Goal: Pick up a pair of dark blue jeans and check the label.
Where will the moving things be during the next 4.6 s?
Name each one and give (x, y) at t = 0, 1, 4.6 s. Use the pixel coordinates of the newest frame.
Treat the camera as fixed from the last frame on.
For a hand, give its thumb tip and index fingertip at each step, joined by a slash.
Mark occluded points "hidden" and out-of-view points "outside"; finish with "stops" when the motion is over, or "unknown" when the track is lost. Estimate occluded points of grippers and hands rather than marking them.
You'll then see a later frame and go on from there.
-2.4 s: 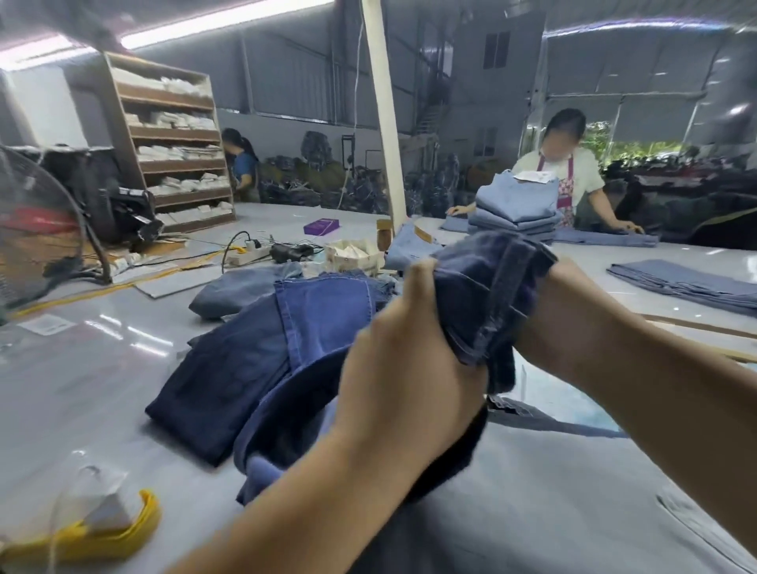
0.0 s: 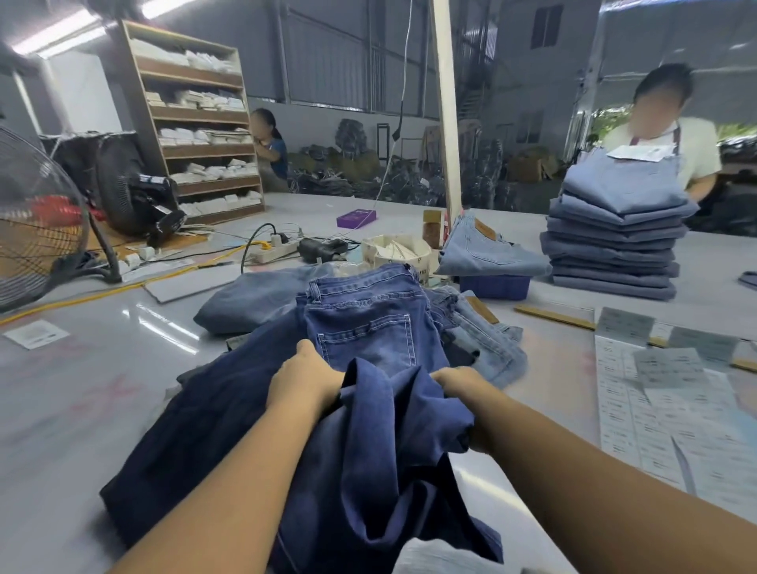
dark blue jeans: (373, 414) (708, 452) hidden
left hand: (338, 362)/(311, 359) (691, 353)/(640, 247) unknown

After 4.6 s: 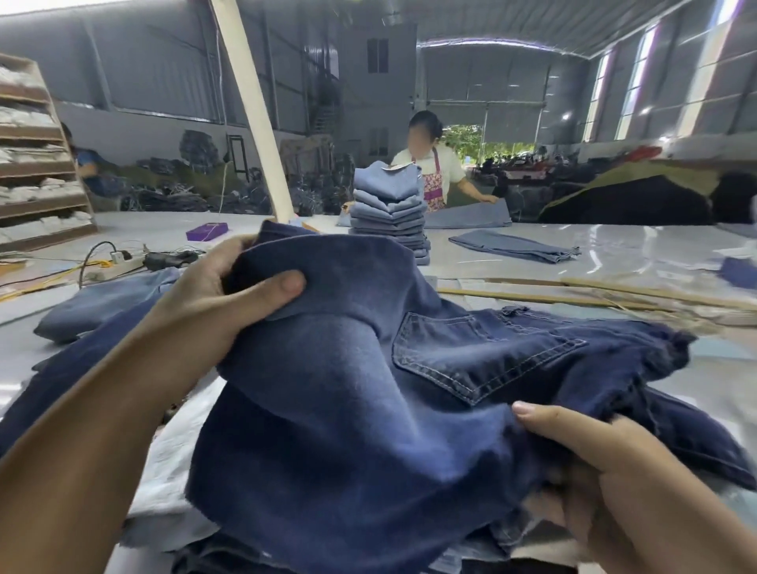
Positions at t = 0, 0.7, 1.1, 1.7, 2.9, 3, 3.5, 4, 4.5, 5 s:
dark blue jeans: hidden (371, 439) (339, 413) (278, 416) (327, 411) (316, 407) (323, 401) (316, 372) (334, 412) (345, 414)

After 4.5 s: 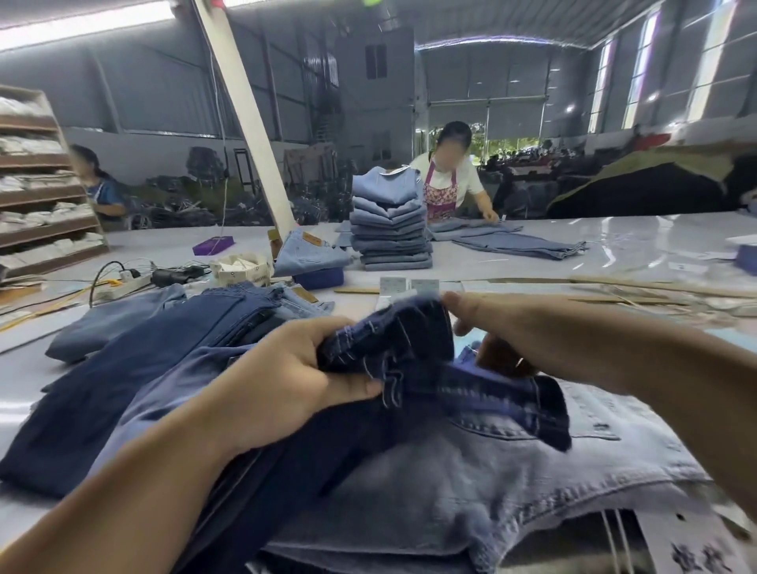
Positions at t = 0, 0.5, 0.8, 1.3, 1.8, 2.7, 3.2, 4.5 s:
dark blue jeans: (313, 432) (310, 428) (319, 417) (323, 394) (330, 413) (312, 407) (289, 415) (304, 436)
left hand: (389, 388)/(389, 362) (558, 536)/(536, 395) (583, 527)/(539, 387) (564, 431)/(512, 365) (557, 451)/(525, 392) (566, 341)/(534, 402) (476, 400)/(481, 392) (490, 391)/(475, 406)
right hand: (439, 295)/(447, 351) (548, 333)/(542, 346) (561, 398)/(542, 382) (663, 437)/(631, 303) (702, 466)/(660, 434) (594, 402)/(556, 381) (513, 440)/(492, 450) (512, 450)/(456, 381)

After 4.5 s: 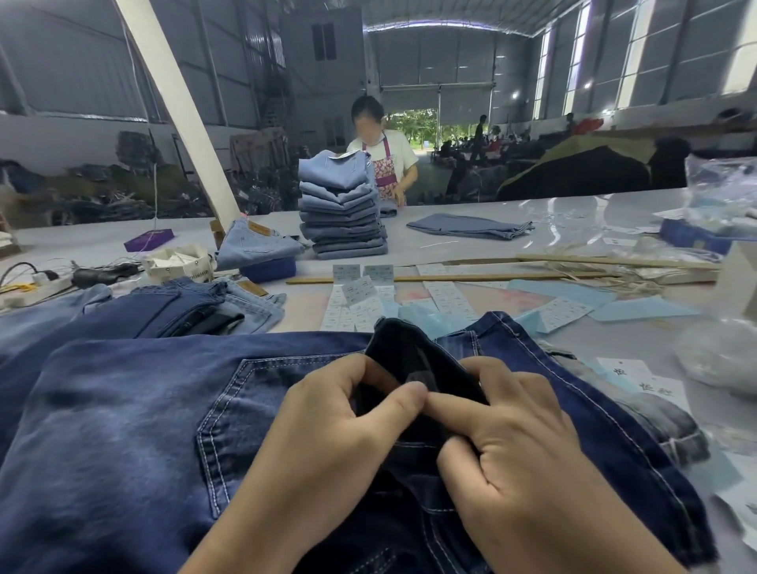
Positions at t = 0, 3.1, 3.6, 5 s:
dark blue jeans: (254, 438) (397, 445) hidden hidden

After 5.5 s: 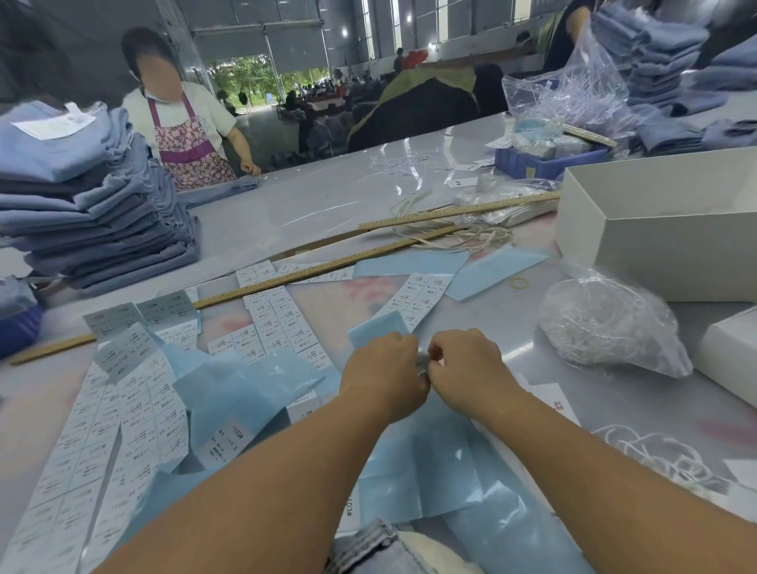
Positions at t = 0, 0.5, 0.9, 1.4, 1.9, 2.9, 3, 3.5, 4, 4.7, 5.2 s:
light blue sticker backing sheet: (420, 456) (416, 456) (408, 456) (402, 457) (401, 454) outside stops
small white size sticker: hidden hidden hidden hidden (382, 331) (555, 390) (597, 432) (579, 437) (557, 431) (556, 448) (561, 455)
left hand: (428, 364)/(413, 356) (439, 356)/(424, 347) (418, 341)/(412, 357) (404, 338)/(409, 346) (364, 314)/(370, 324) (534, 358)/(554, 337) (596, 398)/(610, 365) (553, 390)/(565, 387) (527, 388)/(545, 404) (525, 403)/(542, 413) (541, 431)/(544, 414)
right hand: (433, 355)/(428, 359) (429, 343)/(420, 356) (427, 342)/(416, 350) (424, 354)/(409, 350) (446, 365)/(427, 359) (572, 352)/(566, 368) (583, 391)/(578, 401) (592, 418)/(587, 424) (575, 426)/(583, 416) (583, 452)/(578, 440) (585, 457)/(582, 452)

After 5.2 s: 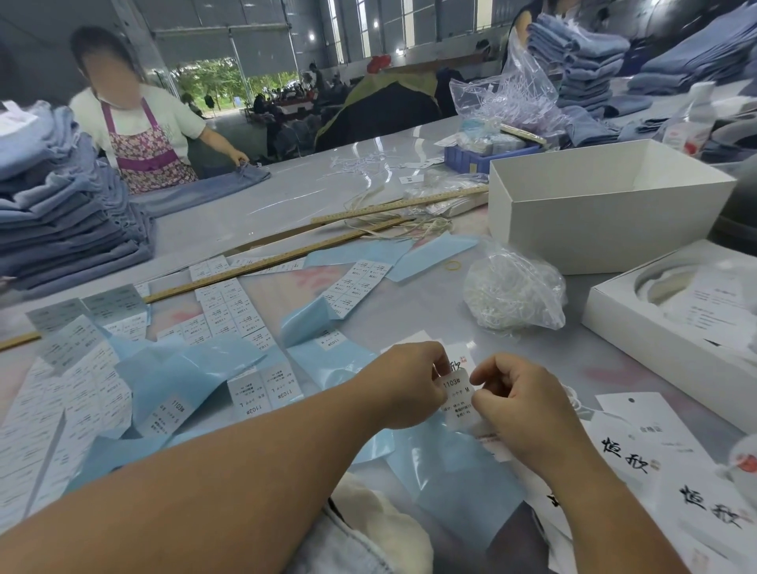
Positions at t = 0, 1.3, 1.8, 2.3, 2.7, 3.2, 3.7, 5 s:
small white size sticker: (459, 399) (463, 395) (463, 393) (461, 397) (462, 394) (463, 393) (462, 395) (472, 372)
white brand hang tag: (471, 411) (471, 411) (471, 411) (471, 411) (471, 411) (471, 411) (467, 410) (471, 392)
left hand: (444, 381)/(449, 368) (448, 391)/(453, 364) (453, 390)/(454, 363) (454, 393)/(453, 369) (459, 396)/(454, 365) (461, 399)/(454, 365) (460, 407)/(445, 362) (468, 328)/(427, 356)
right hand: (478, 398)/(472, 392) (482, 392)/(477, 388) (483, 390)/(479, 387) (480, 395)/(475, 392) (481, 394)/(479, 392) (483, 395)/(478, 391) (480, 398)/(475, 395) (466, 355)/(467, 378)

